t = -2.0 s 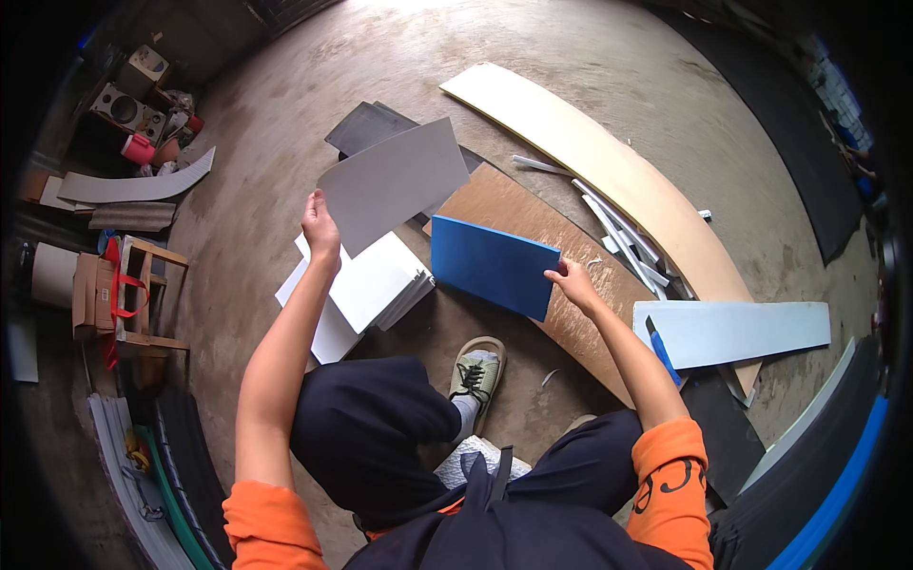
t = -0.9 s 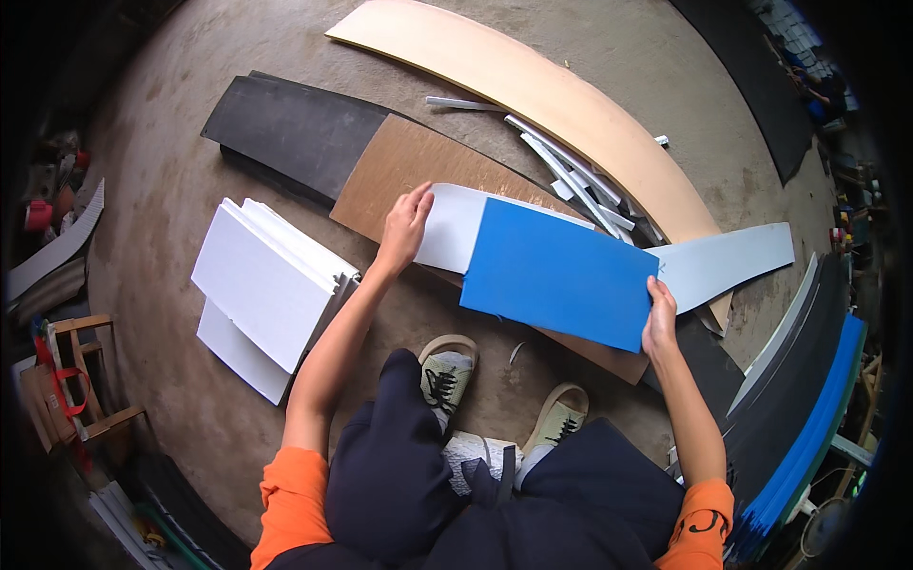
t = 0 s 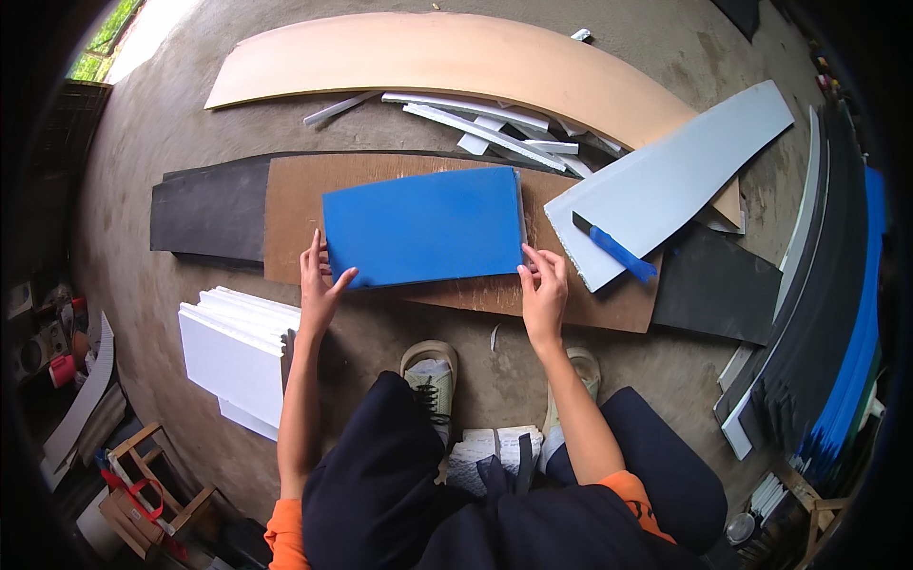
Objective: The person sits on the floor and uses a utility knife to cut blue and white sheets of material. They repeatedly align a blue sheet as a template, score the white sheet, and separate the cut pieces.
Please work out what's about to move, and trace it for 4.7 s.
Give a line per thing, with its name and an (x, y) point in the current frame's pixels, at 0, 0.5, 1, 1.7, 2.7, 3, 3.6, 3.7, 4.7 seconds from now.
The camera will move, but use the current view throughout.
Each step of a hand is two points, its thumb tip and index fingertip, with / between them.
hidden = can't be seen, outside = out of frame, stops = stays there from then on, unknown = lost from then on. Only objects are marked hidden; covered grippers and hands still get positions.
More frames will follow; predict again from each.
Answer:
blue rectangular template sheet: (424, 227) (426, 227) (428, 229) (432, 227) (365, 287) (392, 393) (420, 217) (417, 223) (404, 247)
white rectangular sheet: (519, 207) (326, 230) (329, 234) (339, 229) (310, 205) (353, 307) (583, 159) (548, 168) (498, 215)
left hand: (356, 271)/(320, 232) (351, 293)/(334, 251) (349, 294)/(338, 258) (352, 292)/(348, 258) (330, 250)/(234, 179) (371, 357)/(175, 246) (292, 262)/(285, 220) (315, 257)/(302, 223) (464, 266)/(446, 195)
right hand: (522, 268)/(528, 247) (525, 268)/(531, 255) (529, 265)/(534, 258) (542, 252)/(548, 251) (503, 196)/(564, 87) (486, 331)/(473, 254) (561, 203)/(563, 188) (535, 212)/(538, 202) (611, 253)/(620, 233)

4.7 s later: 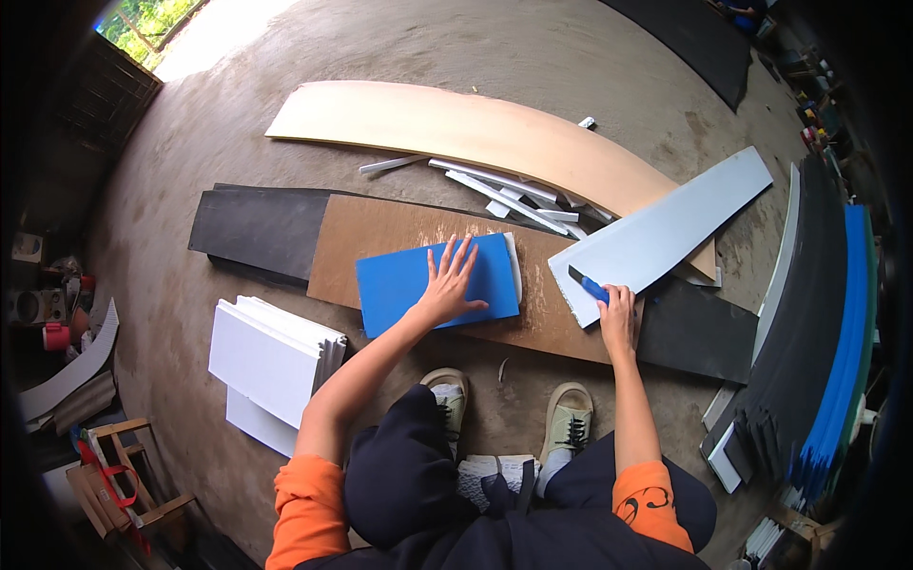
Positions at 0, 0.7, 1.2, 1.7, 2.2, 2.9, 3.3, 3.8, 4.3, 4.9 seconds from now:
white rectangular sheet: (514, 266) (514, 268) (514, 265) (511, 258) (508, 240) (510, 261) (509, 243) (510, 244) (511, 244) (512, 268)
blue utility knife: (595, 289) (533, 286) (536, 286) (524, 260) (508, 250) (524, 302) (511, 252) (524, 276) (512, 252) (531, 293)
left hand: (483, 307)/(475, 247) (492, 317)/(478, 247) (481, 289)/(476, 235) (477, 283)/(494, 229) (479, 290)/(492, 242) (485, 310)/(487, 241) (485, 311)/(493, 242) unknown
right hand: (602, 303)/(610, 286) (527, 277)/(529, 296) (522, 283)/(529, 290) (520, 268)/(530, 271) (507, 260)/(519, 255) (524, 316)/(536, 310) (511, 260)/(520, 256) (523, 289)/(533, 284) (511, 266)/(520, 263) (529, 301)/(536, 298)

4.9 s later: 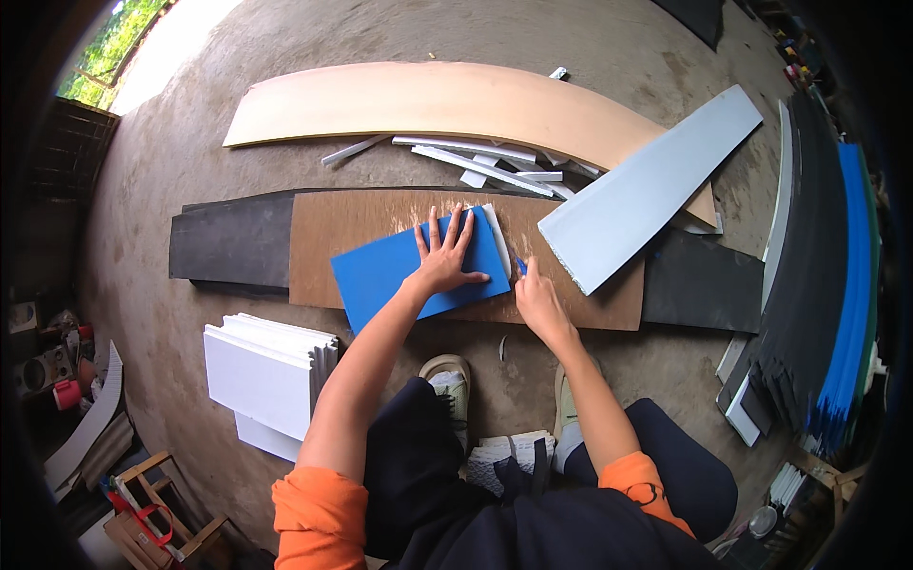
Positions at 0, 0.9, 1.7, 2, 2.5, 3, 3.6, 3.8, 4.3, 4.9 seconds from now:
blue rectangular template sheet: (419, 268) hidden (420, 272) hidden hidden hidden (420, 268) (423, 270) (344, 270) (324, 266)
white rectangular sheet: (498, 239) hidden (497, 234) hidden hidden hidden (495, 240) (496, 233) (435, 270) (424, 273)
blue utility knife: (521, 266) (489, 219) (522, 302) (516, 299) (497, 230) (495, 237) (530, 289) (518, 259) (521, 262) (531, 267)
right hand: (520, 274)/(527, 269) (493, 225)/(500, 221) (505, 275)/(515, 274) (517, 304)/(525, 303) (497, 236)/(507, 238) (493, 244)/(503, 245) (520, 285)/(531, 286) (507, 261)/(520, 253) (507, 264)/(519, 254) (524, 259)/(532, 254)

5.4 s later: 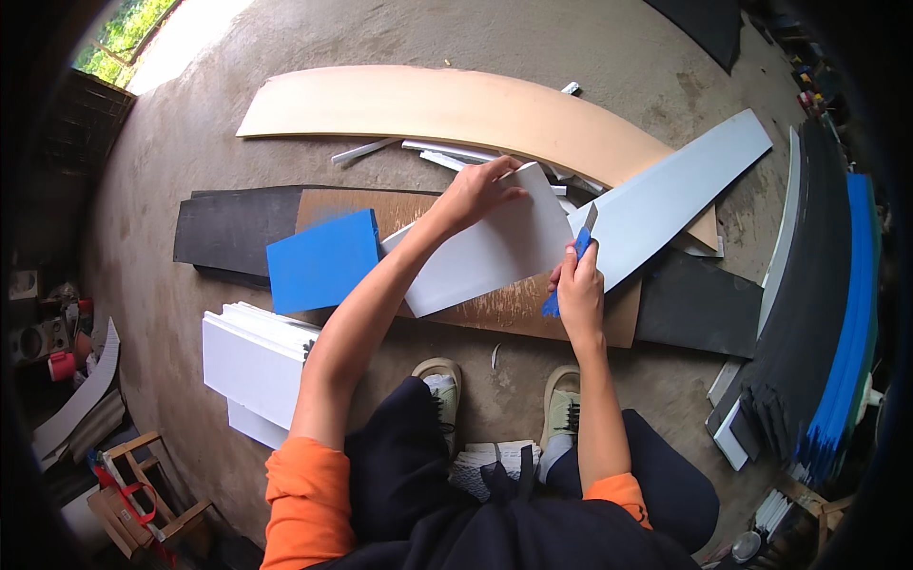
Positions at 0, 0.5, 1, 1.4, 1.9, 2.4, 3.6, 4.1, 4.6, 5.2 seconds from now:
white rectangular sheet: (478, 245) (415, 260) (428, 291) (418, 274) stops
blue utility knife: (576, 254) (571, 255) (550, 254) (533, 257) (530, 255) (527, 250) (529, 265) (529, 248) stops
left hand: (524, 195)/(517, 170) (516, 216)/(519, 199) (507, 244)/(514, 223) (501, 244)/(510, 223) (515, 239)/(511, 227) (516, 247)/(515, 233) (511, 240)/(509, 225) (509, 239)/(508, 230) (504, 231)/(500, 222) (507, 243)/(508, 235)
right hand: (569, 249)/(568, 255) (563, 260)/(570, 261) (545, 264)/(551, 266) (533, 268)/(541, 265) (528, 269)/(540, 263) (525, 261)/(538, 251) (526, 276)/(537, 272) (524, 259)/(535, 255) (532, 268)/(543, 266) (527, 261)/(540, 267)

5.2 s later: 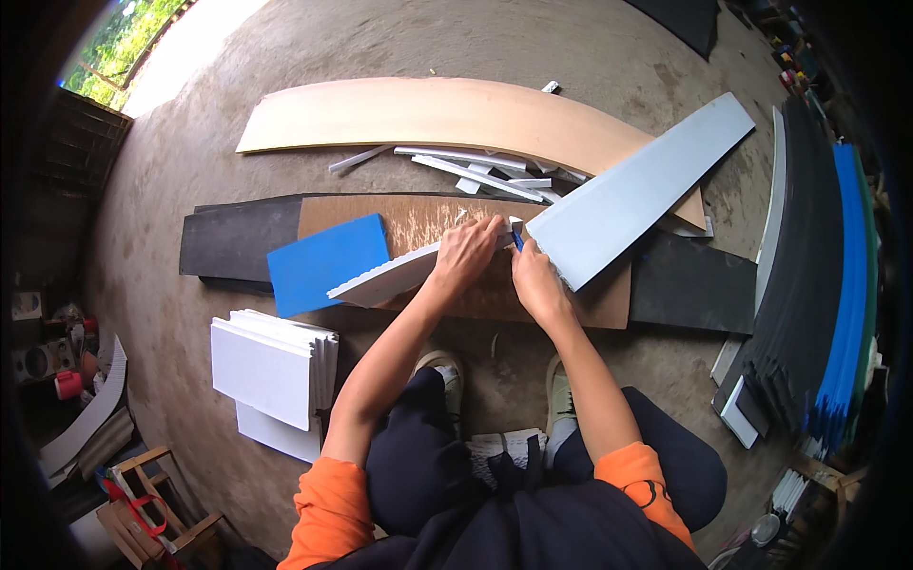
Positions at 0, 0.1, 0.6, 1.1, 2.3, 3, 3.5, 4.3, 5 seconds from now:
white rectangular sheet: (414, 271) (412, 271) (414, 273) (408, 269) (413, 271) (407, 272) (484, 268) (480, 259) (459, 253)
blue utility knife: (518, 242) (517, 251) (518, 250) (514, 252) (512, 255) (526, 271) (579, 230) (542, 237) (505, 249)
thin white offcut strip: hidden hidden (512, 221) (512, 221) (515, 234) (469, 196) (432, 143) (403, 188) (403, 188)
left hand: (495, 234)/(495, 227) (491, 234)/(492, 225) (493, 245)/(498, 228) (500, 234)/(489, 226) (513, 242)/(502, 230) (480, 212)/(466, 204) (386, 159)/(397, 168) (398, 219)/(386, 213) (350, 266)/(336, 224)
right hand: (515, 250)/(528, 255) (515, 261)/(528, 266) (520, 259)/(527, 259) (512, 261)/(524, 266) (511, 266)/(520, 265) (521, 274)/(529, 273) (541, 247)/(563, 237) (521, 243)/(534, 239) (489, 269)/(505, 256)

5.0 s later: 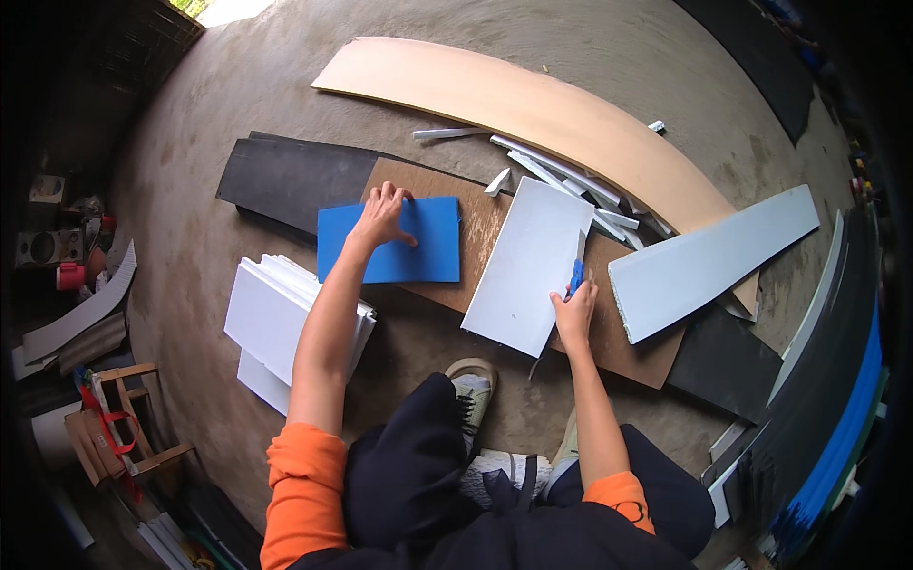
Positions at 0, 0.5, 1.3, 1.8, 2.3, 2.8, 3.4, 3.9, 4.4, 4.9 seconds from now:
blue rectangular template sheet: (388, 241) (387, 211) (520, 264) (500, 261) (489, 258) (497, 256) stops
white rectangular sheet: (528, 266) (526, 268) (546, 327) (546, 279) (540, 266) stops
blue utility knife: (575, 278) (578, 276) (577, 305) (587, 302) stops
left hand: (411, 245)/(408, 196) (406, 186)/(396, 170) (516, 219)/(497, 206) (472, 263)/(454, 240) (449, 256)/(447, 242) (456, 253)/(450, 240) (457, 253)/(450, 239) (453, 259)/(444, 241) (482, 274)/(443, 234) (489, 274)/(450, 234)
right hand: (553, 292)/(572, 284) (553, 291)/(571, 287) (574, 324)/(594, 306) (546, 288)/(552, 268) (545, 277)/(549, 271) (545, 277)/(548, 269) (545, 275)/(548, 268) (543, 275)/(546, 267) (544, 275)/(546, 267) (548, 267)/(549, 260)

